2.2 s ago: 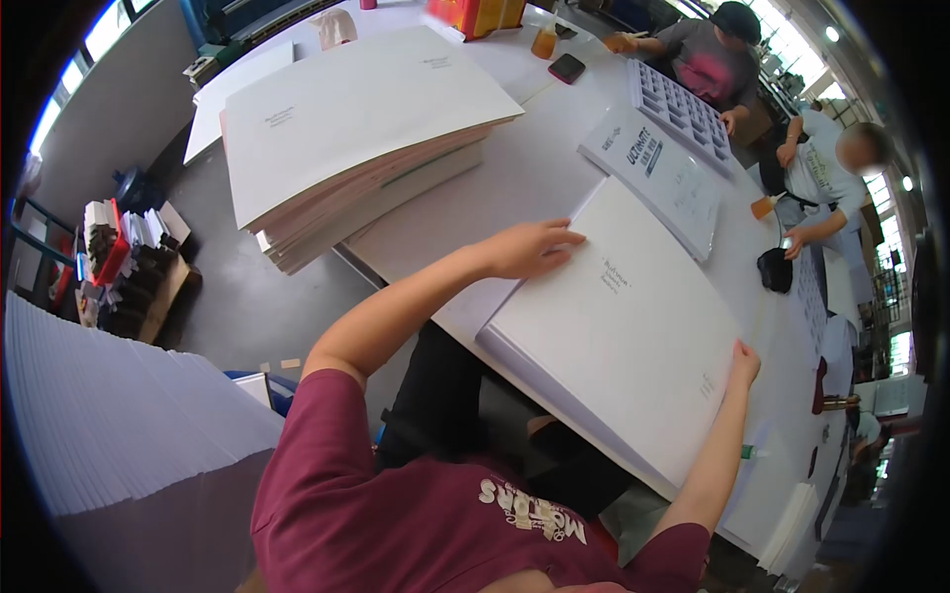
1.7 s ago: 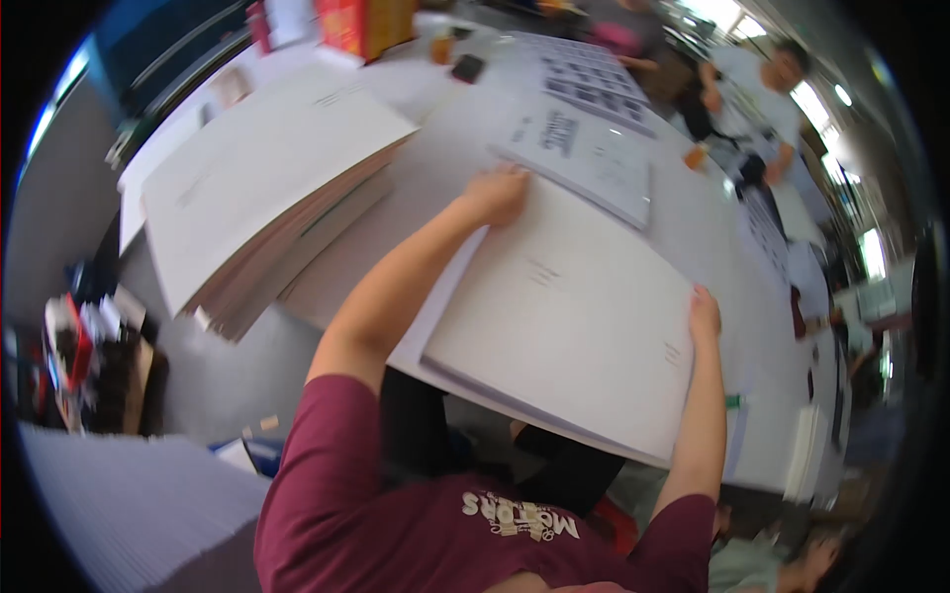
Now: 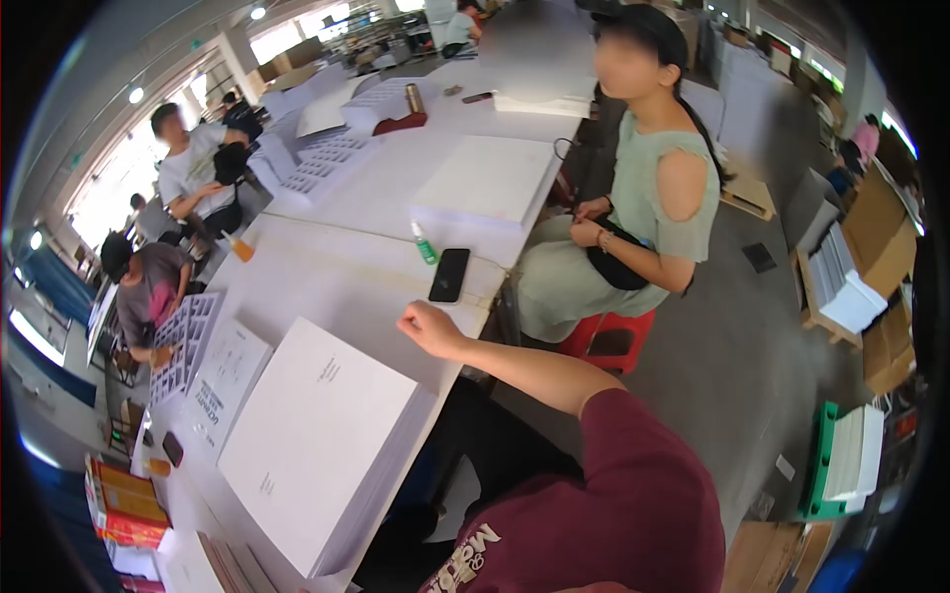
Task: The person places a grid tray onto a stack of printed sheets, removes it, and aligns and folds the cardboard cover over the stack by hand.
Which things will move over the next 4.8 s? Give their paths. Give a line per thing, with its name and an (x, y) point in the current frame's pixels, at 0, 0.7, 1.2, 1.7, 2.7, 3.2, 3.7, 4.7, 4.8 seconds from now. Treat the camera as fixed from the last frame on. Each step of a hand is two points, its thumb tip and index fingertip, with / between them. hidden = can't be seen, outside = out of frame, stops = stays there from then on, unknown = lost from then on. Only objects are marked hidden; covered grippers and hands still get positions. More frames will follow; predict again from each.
left hand: (299, 588)/outside (292, 557)/(281, 563) stops
right hand: (397, 325)/(404, 324) (409, 335)/(421, 339) (400, 345)/(415, 341) (396, 352)/(403, 319) (405, 357)/(406, 335) stops

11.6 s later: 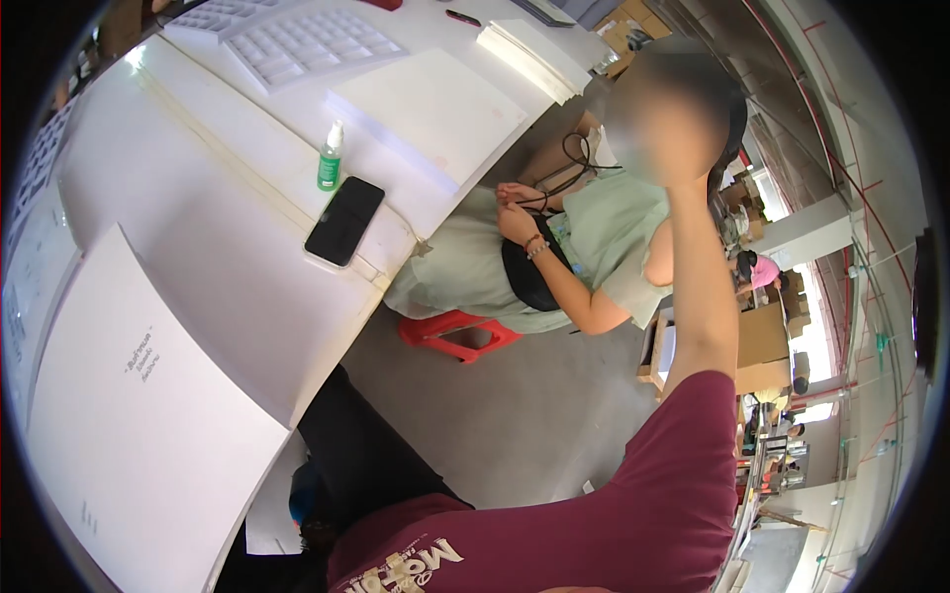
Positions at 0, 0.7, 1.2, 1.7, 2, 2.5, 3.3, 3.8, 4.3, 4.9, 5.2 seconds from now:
right hand: (639, 114)/(651, 92) (378, 468)/(361, 437) (332, 494)/(306, 478) (328, 485)/(314, 471) (328, 487)/(318, 472) (362, 520)/(348, 505) (321, 472)/(301, 460) (324, 450)/(305, 442) (327, 446)/(312, 440) (319, 458)/(314, 453) (322, 454)/(314, 444)

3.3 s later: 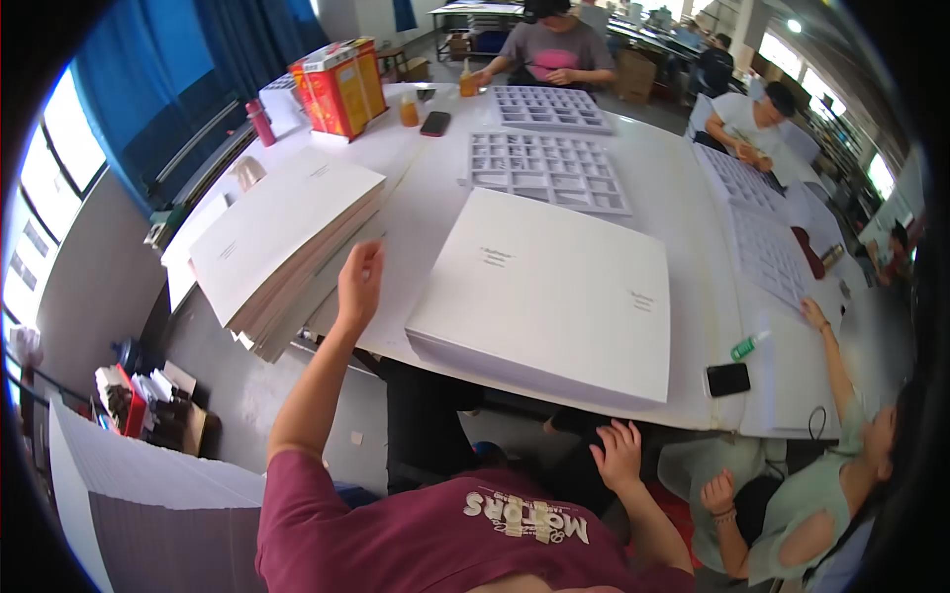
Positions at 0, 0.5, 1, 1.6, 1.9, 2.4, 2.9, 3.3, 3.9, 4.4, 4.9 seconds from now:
white grid tray: (543, 170) (543, 170) (541, 166) (611, 131) (650, 115) (558, 283) (560, 275) (555, 286) (550, 281) (556, 292) (552, 290)
left hand: (382, 254)/(380, 246) (447, 191)/(452, 197) (461, 166)/(467, 167) (598, 76)/(598, 75) (517, 54)/(536, 48) (395, 286)/(413, 280) (400, 293)/(411, 290) (419, 334)/(412, 306) (418, 338)/(406, 320) (386, 326)/(376, 300) (423, 341)/(401, 334)
right hand: (593, 447)/(601, 430) (603, 445)/(607, 430) (606, 446)/(608, 434) (604, 443)/(607, 438) (609, 443)/(616, 434) (681, 436)/(676, 423) (682, 399)/(686, 374) (648, 400)/(676, 380) (656, 401)/(668, 389) stops

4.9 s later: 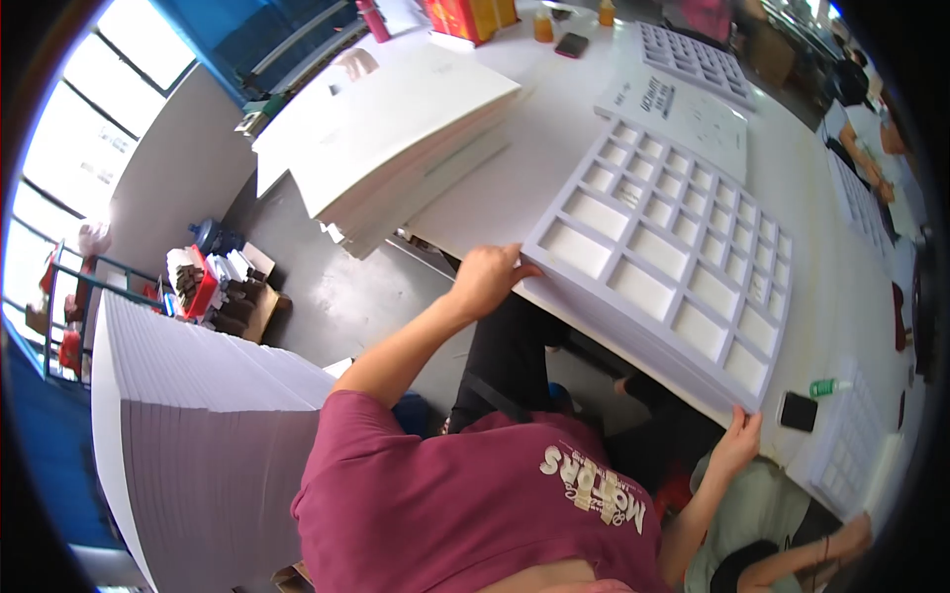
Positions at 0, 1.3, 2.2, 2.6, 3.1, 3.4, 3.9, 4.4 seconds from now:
white printed cardboard sheet: (393, 122) (390, 93) (398, 124) (641, 128) (709, 234) (706, 240) (706, 245) (703, 249)
left hand: (537, 272)/(514, 258) (352, 150)/(350, 146) (348, 213)/(345, 205) (497, 190)/(500, 169) (573, 207)/(581, 185) (578, 209)/(585, 188) stops
right hand: (740, 408)/(750, 406) (762, 436)/(768, 425) (796, 434)/(803, 420) (820, 389)/(819, 361) (781, 392)/(785, 381) (766, 401)/(773, 390) (762, 402)/(771, 392) (751, 414)/(760, 402)

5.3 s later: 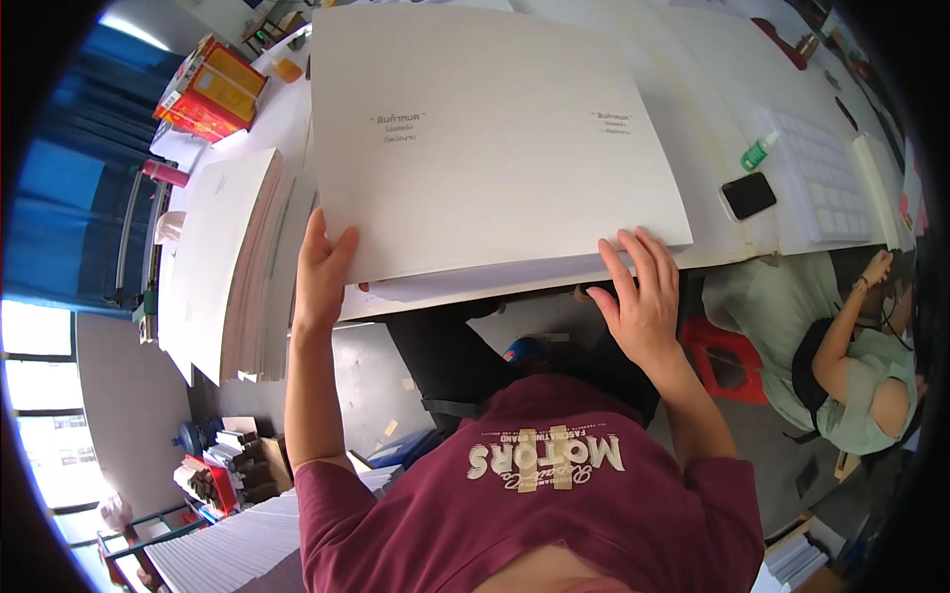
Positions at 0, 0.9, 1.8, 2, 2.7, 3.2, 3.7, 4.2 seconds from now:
white printed cardboard sheet: (497, 141) (489, 144) (462, 172) (446, 171) (436, 180) (499, 161) (533, 162) (536, 160)
left hand: (354, 227)/(349, 201) (357, 231)/(350, 208) (354, 243)/(349, 214) (351, 246)/(349, 217) (357, 250)/(343, 216) stops
right hand: (597, 288)/(606, 244) (541, 295)/(526, 256) (500, 309)/(475, 259) (493, 306)/(454, 268) (490, 307)/(452, 269) (438, 341)/(420, 265) (680, 241)/(711, 221) (682, 225)/(693, 229)

